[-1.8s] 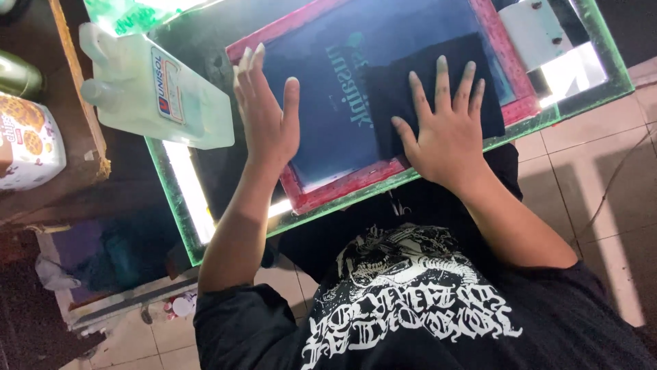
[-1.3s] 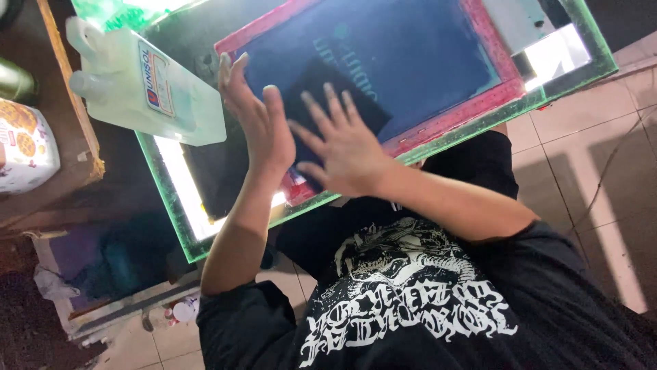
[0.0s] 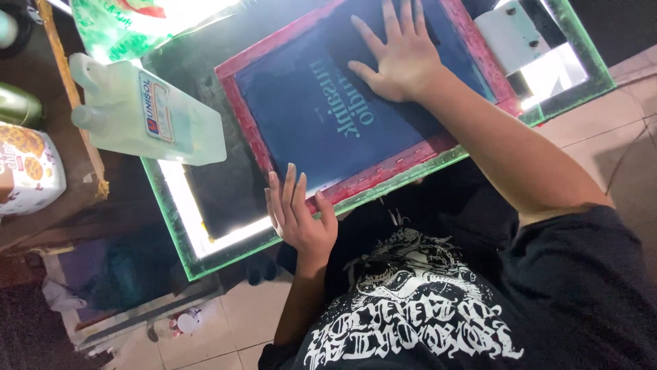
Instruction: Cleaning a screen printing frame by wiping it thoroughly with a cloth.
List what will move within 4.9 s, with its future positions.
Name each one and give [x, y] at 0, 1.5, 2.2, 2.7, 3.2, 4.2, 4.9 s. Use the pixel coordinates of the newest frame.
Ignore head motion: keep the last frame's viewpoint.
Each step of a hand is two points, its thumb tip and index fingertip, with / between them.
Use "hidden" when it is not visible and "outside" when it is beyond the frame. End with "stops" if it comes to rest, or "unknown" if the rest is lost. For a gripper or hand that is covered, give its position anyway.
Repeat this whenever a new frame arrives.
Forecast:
dark wiping cloth: [395, 43] [284, 107] [304, 139] [295, 84] [424, 49] [433, 88] [405, 110]
left hand: [314, 192]/[306, 178] [317, 191]/[294, 171] [329, 228]/[290, 178] [331, 221]/[292, 181] [331, 215]/[291, 175] [338, 217]/[290, 170] [328, 213]/[291, 175]
right hand: [351, 60]/[355, 14] [262, 142]/[250, 97] [293, 184]/[276, 140] [267, 113]/[273, 61] [373, 42]/outside [407, 112]/[421, 64] [378, 135]/[392, 86]

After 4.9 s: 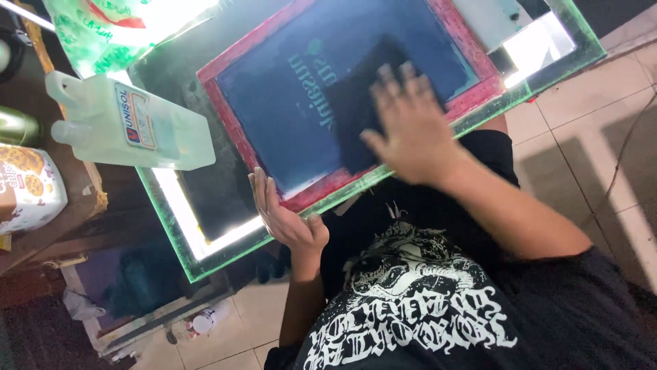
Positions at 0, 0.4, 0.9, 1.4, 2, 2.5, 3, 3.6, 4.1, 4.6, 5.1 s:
dark wiping cloth: [388, 106] [376, 36] [327, 68] [302, 85] [310, 71] [383, 95] [318, 156] [427, 80] [418, 71] [404, 82] [401, 87]
right hand: [361, 133]/[374, 82] [327, 53]/outside [295, 88]/[302, 35] [272, 115]/[272, 57] [273, 92]/[274, 39] [340, 137]/[335, 89] [328, 173]/[311, 146] [385, 108]/[383, 64] [354, 127]/[377, 104] [373, 166]/[375, 160] [349, 97]/[382, 47]

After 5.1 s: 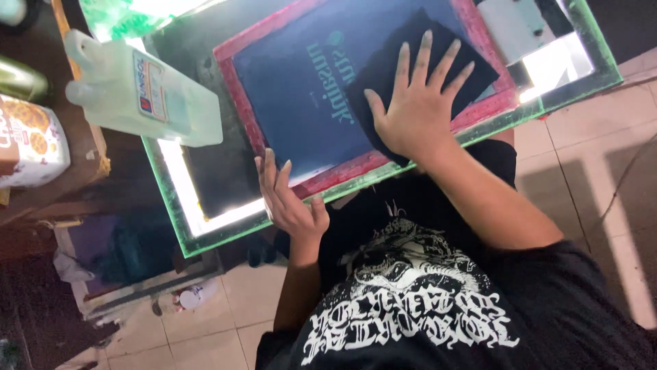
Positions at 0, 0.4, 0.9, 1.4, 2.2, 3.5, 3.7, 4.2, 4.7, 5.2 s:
dark wiping cloth: [421, 85] [412, 73] [445, 57] [428, 61] [334, 72] [431, 80] [368, 105] [294, 78] [402, 38] [275, 83]
right hand: [368, 90]/[407, 42] [365, 102]/[367, 45] [393, 56]/[383, 22] [379, 81]/[387, 29] [288, 97]/[286, 50] [388, 94]/[402, 41] [327, 136]/[330, 84] [251, 111]/[250, 59] [344, 44]/[366, 4] [236, 119]/[234, 66]

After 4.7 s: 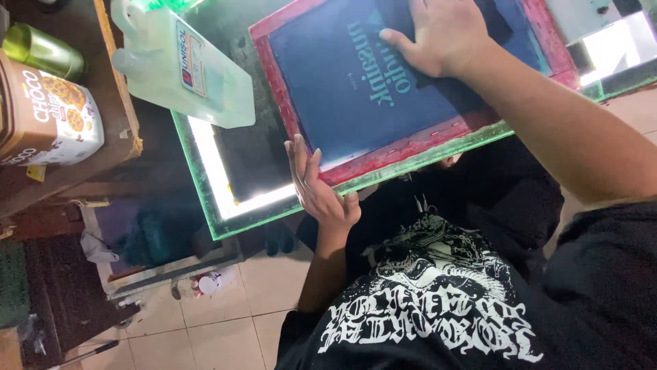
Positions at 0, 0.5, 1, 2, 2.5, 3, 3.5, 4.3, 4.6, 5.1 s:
dark wiping cloth: [443, 26] [309, 70] [352, 70] [457, 71] [403, 82] [379, 101] [398, 81] [458, 57] [334, 126] [453, 66]
right hand: [382, 31]/outside [268, 105]/[268, 52] unknown

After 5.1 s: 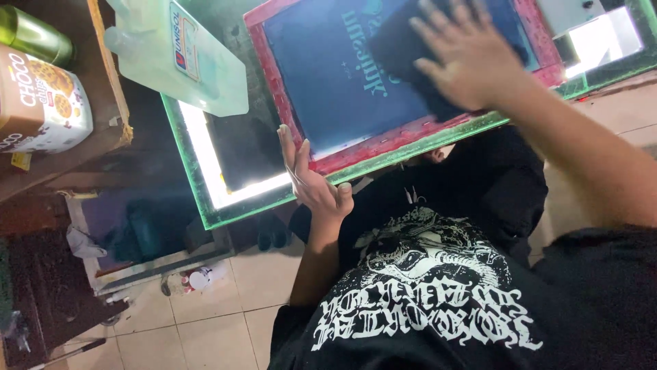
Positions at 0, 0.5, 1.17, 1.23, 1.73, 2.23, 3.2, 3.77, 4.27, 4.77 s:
dark wiping cloth: [447, 53] [463, 52] [351, 115] [367, 110] [477, 64] [386, 32] [435, 34] [294, 62] [299, 59] hidden
right hand: [414, 63]/[412, 17] [423, 70]/[420, 19] [325, 150]/[313, 109] [340, 143]/[328, 101] [453, 64]/[464, 15] [344, 16]/[363, 0] [371, 24]/[397, 9] [267, 80]/[267, 30] [272, 80]/[277, 30] unknown

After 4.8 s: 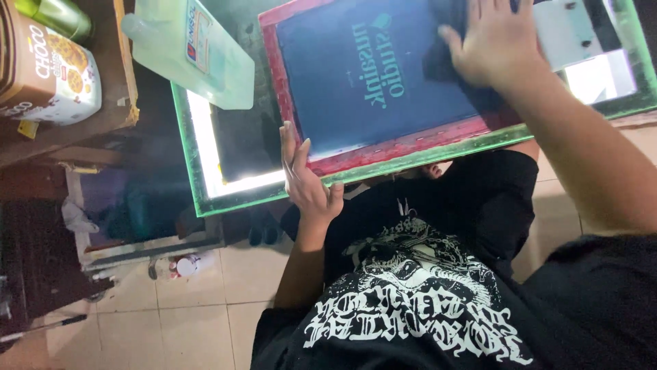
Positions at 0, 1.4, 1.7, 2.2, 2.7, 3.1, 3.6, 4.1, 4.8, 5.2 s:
dark wiping cloth: hidden [513, 93] [546, 88] [469, 108] [361, 155] [335, 160] [415, 155] [370, 151] [327, 133] [425, 136]
left hand: [337, 181]/[310, 140] [347, 192]/[306, 143] [345, 193]/[303, 143] [342, 182]/[310, 145] [367, 191]/[359, 162] [334, 182]/[342, 146] [383, 150]/[385, 130] [339, 136]/[354, 126] [295, 144]/[325, 144] [406, 173]/[424, 152]

